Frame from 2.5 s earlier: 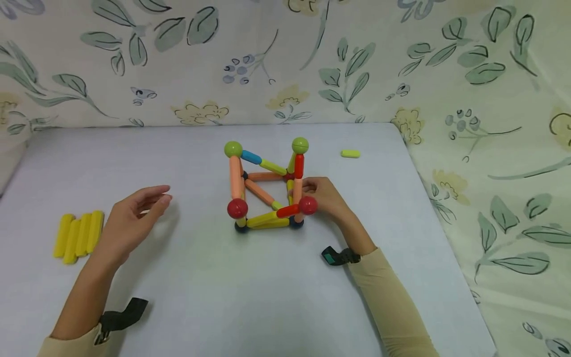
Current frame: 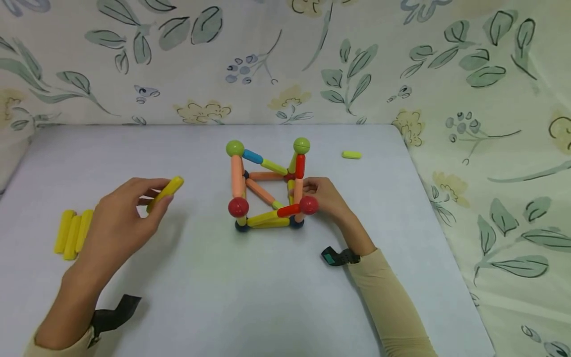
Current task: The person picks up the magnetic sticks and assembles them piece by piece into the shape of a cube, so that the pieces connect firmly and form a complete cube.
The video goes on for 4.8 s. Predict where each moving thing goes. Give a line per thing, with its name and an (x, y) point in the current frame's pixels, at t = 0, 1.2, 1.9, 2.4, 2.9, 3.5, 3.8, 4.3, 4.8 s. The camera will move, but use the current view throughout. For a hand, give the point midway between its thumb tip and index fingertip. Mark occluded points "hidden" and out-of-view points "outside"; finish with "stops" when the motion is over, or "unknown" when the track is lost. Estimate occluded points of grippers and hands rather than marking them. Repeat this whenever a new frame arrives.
long yellow magnetic stick: (166, 193) (280, 205) (280, 206) (280, 204) (275, 205) stops
long yellow magnetic stick: (84, 230) (84, 230) (84, 230) (84, 230) (84, 230) (84, 230) (84, 230) (84, 231) (100, 227)
left hand: (167, 195) (284, 210) (285, 212) (283, 210) (276, 205) (148, 202) (104, 216) (84, 228) (92, 229)

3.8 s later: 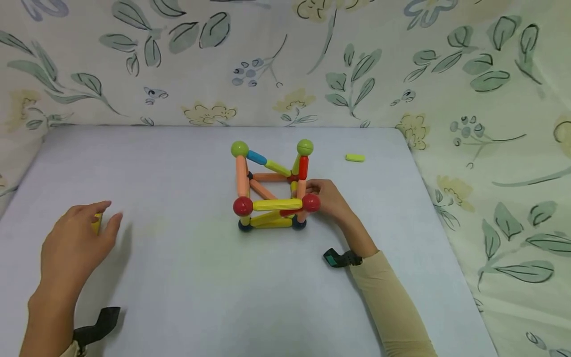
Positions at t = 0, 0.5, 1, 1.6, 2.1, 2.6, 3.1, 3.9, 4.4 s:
long yellow magnetic stick: (96, 224) (95, 226) (109, 223) (127, 207) (192, 166) (252, 141) (275, 148) (276, 149) (270, 149)
left hand: (112, 213) (93, 225) (101, 226) (123, 209) (187, 167) (253, 141) (279, 151) (279, 151) (269, 151)

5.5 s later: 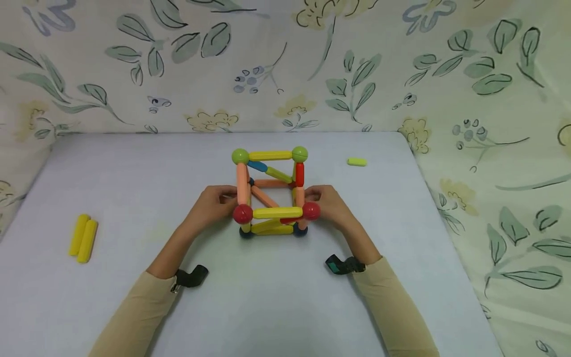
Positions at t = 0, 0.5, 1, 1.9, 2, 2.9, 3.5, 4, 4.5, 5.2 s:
long yellow magnetic stick: (87, 241) (87, 241) (87, 241) (113, 228) (122, 221) (216, 161) (289, 167) (300, 178) stops
left hand: (239, 196) (198, 196) (94, 214) (104, 226) (113, 220) (213, 148) (289, 156) (298, 168) (304, 173) (306, 178)

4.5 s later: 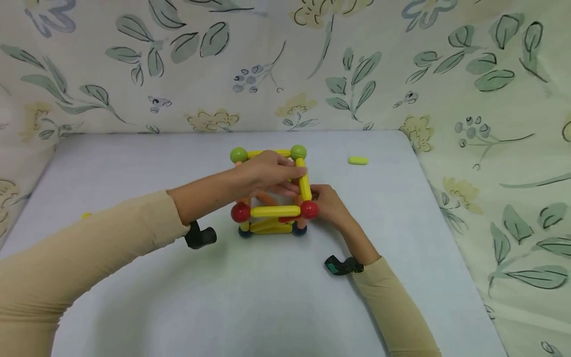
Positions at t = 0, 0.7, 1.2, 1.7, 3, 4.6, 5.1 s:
long yellow magnetic stick: (87, 215) (87, 215) (87, 215) (87, 215) (87, 215) hidden (123, 206)
left hand: (303, 172) (305, 177) (294, 171) (216, 165) (240, 198) unknown

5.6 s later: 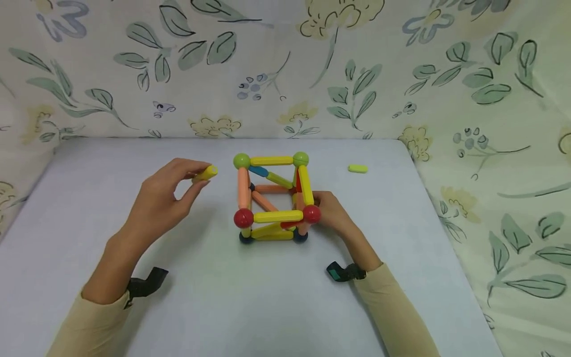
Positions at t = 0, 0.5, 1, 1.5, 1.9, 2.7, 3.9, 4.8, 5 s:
long yellow magnetic stick: (204, 175) (256, 171) (264, 177) stops
short lime-green magnetic stick: (358, 169) (358, 169) (358, 169) (358, 169) (358, 169) (358, 169) (354, 167) (337, 173) (325, 172)
left hand: (206, 179) (254, 175) (264, 183) (269, 188) (263, 181) (239, 200) (240, 211) stops
right hand: (297, 206) (296, 208) (295, 205) (296, 207) (296, 206) (298, 207) (354, 168) (337, 174) (323, 176)

